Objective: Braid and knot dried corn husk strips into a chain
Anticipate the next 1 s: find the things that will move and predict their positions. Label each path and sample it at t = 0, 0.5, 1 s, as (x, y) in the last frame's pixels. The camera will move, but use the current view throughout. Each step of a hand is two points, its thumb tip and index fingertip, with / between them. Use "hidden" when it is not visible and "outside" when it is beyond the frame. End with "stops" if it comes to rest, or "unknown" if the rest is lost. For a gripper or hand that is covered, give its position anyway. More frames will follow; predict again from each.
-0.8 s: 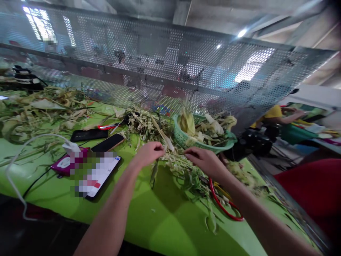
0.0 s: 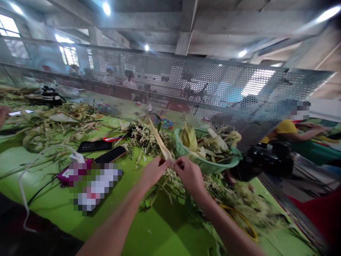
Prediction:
pointed cream corn husk: (161, 142) (179, 147) (182, 148)
left hand: (169, 160)/(166, 166) (173, 166)/(172, 169) (173, 166)/(172, 167)

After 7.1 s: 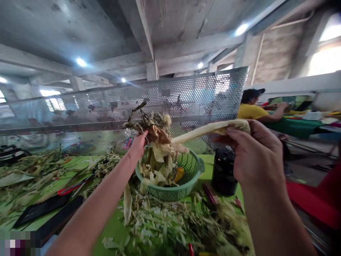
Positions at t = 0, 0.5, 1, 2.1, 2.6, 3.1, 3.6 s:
long rolled pale corn husk: (210, 129) (193, 136) hidden hidden hidden hidden hidden
tangled bunch of dried husks: (155, 135) (157, 130) (162, 134) (160, 136) (157, 138) (159, 137) (163, 138)
left hand: (151, 130)/(150, 130) (150, 129)/(148, 129) (159, 138)/(156, 135) unknown
right hand: (227, 128)/(229, 127) (202, 134)/(203, 133) (166, 157)/(167, 152) (170, 153)/(175, 158) (176, 147)/(177, 152) (167, 151)/(168, 150) (177, 145)/(183, 141)

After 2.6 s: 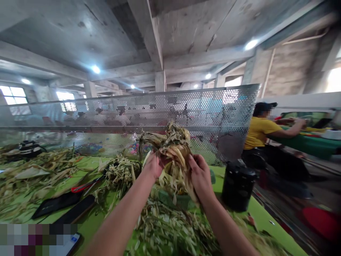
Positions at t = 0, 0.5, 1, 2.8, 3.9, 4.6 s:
tangled bunch of dried husks: (170, 146) (172, 145) (176, 147) (172, 147) (162, 149) (162, 149)
dark stalk with withered husks: hidden hidden hidden (215, 146) (182, 179) (182, 179)
left hand: (164, 148)/(165, 146) (164, 150)/(164, 146) (165, 172)/(163, 163) (171, 150)/(172, 150) (140, 205)/(140, 212) (138, 205)/(140, 210)
right hand: (189, 156)/(190, 161) (181, 160)/(180, 158) (190, 155)/(196, 152) (222, 146)/(218, 150) (144, 175)/(147, 175) (145, 179)/(151, 178)

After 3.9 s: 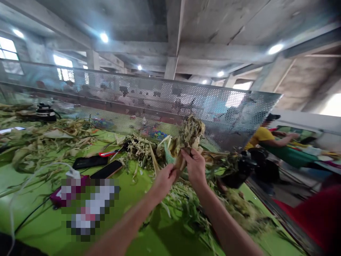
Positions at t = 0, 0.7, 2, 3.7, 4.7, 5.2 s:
dark stalk with withered husks: (221, 159) (221, 159) (221, 159) (221, 159) (223, 158) (215, 134)
broad tan corn husk: (180, 162) (175, 162) (150, 156) (172, 164) (161, 155) (160, 155)
left hand: (177, 170)/(176, 175) (173, 170)/(172, 175) (152, 157)/(152, 158) (175, 171)/(169, 179) (160, 159)/(156, 169) (159, 159)/(156, 168)
right hand: (182, 150)/(181, 151) (180, 154)/(182, 154) (183, 155)/(185, 156) (170, 154)/(170, 157) (204, 154)/(200, 152) (201, 139)/(198, 140)

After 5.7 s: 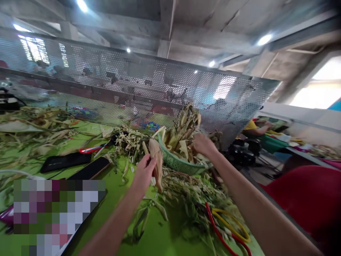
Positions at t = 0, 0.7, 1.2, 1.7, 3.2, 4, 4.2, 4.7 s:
dark stalk with withered husks: (212, 131) (209, 140) stops
broad tan corn husk: (156, 156) (162, 154) (166, 157) (162, 162) (166, 161) (146, 158) (153, 165) (131, 166)
narrow tan husk strip: hidden hidden hidden hidden hidden (195, 154) (186, 160) (179, 161)
left hand: (157, 158)/(157, 163) (163, 160)/(165, 158) (163, 161)/(158, 157) (163, 164)/(161, 165) (167, 164)/(166, 167) (135, 157)/(130, 152) (150, 158)/(149, 152) (178, 174)/(171, 177)

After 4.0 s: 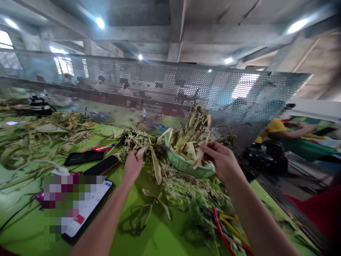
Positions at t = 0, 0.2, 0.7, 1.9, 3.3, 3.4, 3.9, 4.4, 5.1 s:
broad tan corn husk: (151, 158) (156, 163) (136, 162) stops
narrow tan husk strip: (200, 155) (189, 161) (183, 162) (155, 160) (172, 164) (172, 164) (171, 163) (160, 155) (161, 161)
left hand: (142, 156)/(138, 151) (155, 158)/(154, 152) (181, 174)/(174, 177) (155, 154)/(153, 155) (171, 166)/(171, 168) (172, 166)/(171, 168) (169, 165)/(168, 166) (168, 162)/(168, 167) (173, 166)/(171, 169)
right hand: (203, 146)/(204, 147) (189, 152)/(192, 155) (183, 153)/(186, 156) (175, 164)/(177, 166) (174, 164)/(177, 168) (175, 164)/(177, 168) (174, 162)/(176, 166) (172, 161)/(176, 164) (177, 178)/(178, 182)

